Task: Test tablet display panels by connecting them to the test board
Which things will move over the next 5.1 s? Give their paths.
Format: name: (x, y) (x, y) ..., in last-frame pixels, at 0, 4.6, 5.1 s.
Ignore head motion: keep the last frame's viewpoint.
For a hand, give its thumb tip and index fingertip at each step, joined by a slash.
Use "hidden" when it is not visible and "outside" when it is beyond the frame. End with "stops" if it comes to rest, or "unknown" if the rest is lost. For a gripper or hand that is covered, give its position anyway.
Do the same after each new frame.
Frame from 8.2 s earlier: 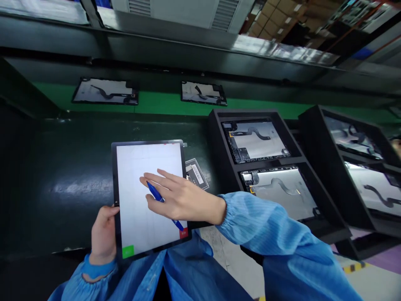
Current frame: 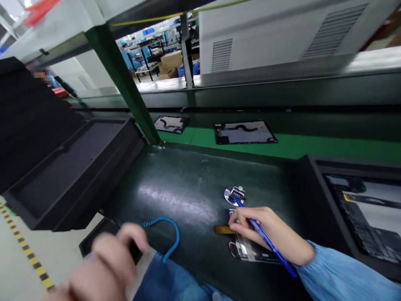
blue marker pen: (266, 238) (250, 215) (261, 236)
test board with orange flex cable: (254, 240) (247, 232) (252, 239)

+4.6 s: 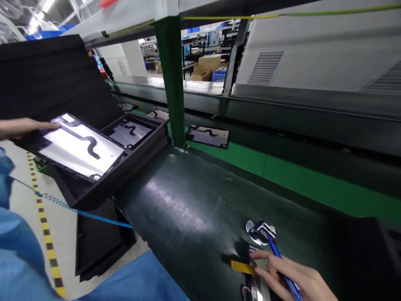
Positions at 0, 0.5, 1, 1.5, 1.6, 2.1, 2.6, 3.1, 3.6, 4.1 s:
tablet display panel: hidden hidden (185, 179) (189, 201) (194, 209) (211, 227) (211, 227) (212, 220) (214, 215) (227, 216)
glossy black display panel: hidden hidden (192, 187) (197, 204) (203, 213) (223, 235) stops
blue marker pen: (283, 268) outside outside outside outside outside (288, 230) (266, 281) (264, 269) (249, 272)
test board with orange flex cable: (266, 278) (275, 293) (274, 294) (278, 295) (277, 295) (276, 291) (273, 288) (271, 286) (278, 286) (281, 286)
small round metal stamp: (260, 232) (260, 232) (260, 232) (260, 232) (260, 232) (260, 232) (274, 222) (291, 222) stops
right hand: (257, 269)/(275, 288) (258, 270)/(281, 293) (259, 271)/(279, 291) (271, 287)/outside (272, 288)/outside outside/(276, 282) (274, 230)/(273, 211) (252, 286)/(239, 246) (246, 275)/(233, 243) (229, 263)/(222, 246)

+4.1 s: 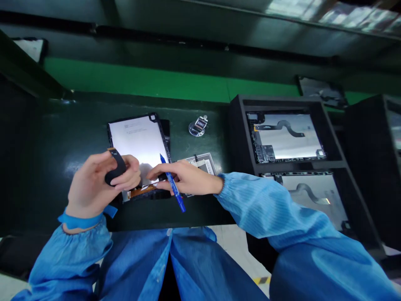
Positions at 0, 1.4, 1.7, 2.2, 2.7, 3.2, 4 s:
blue marker pen: (173, 183) (181, 189) (182, 189) (183, 190) (188, 185) (224, 259) (171, 194)
left hand: (119, 151)/(130, 172) (142, 180)/(141, 181) (146, 182)/(150, 184) (147, 183)/(150, 184) (138, 177)/(144, 176) (124, 179)/(113, 176) (116, 180)/(115, 175)
right hand: (156, 190)/(148, 181) (152, 184)/(151, 188) (153, 186)/(153, 188) (155, 185)/(156, 188) (159, 179)/(157, 180) (196, 226)/(193, 218) (145, 179)/(154, 190)

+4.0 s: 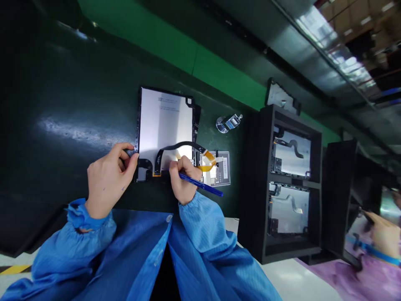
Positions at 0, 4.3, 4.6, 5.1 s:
tablet display panel: (165, 134) (188, 165) (191, 167) (194, 166)
blue marker pen: (199, 184) (305, 205) (295, 132) outside
clear protective film: hidden (187, 165) (202, 170) (253, 193)
left hand: (135, 155)/(133, 149) (156, 168)/(155, 164) (157, 170)/(155, 168) (160, 167)/(159, 166)
right hand: (171, 162)/(179, 176) (297, 158)/(269, 132) (285, 126)/(278, 131) (317, 240)/(313, 240)

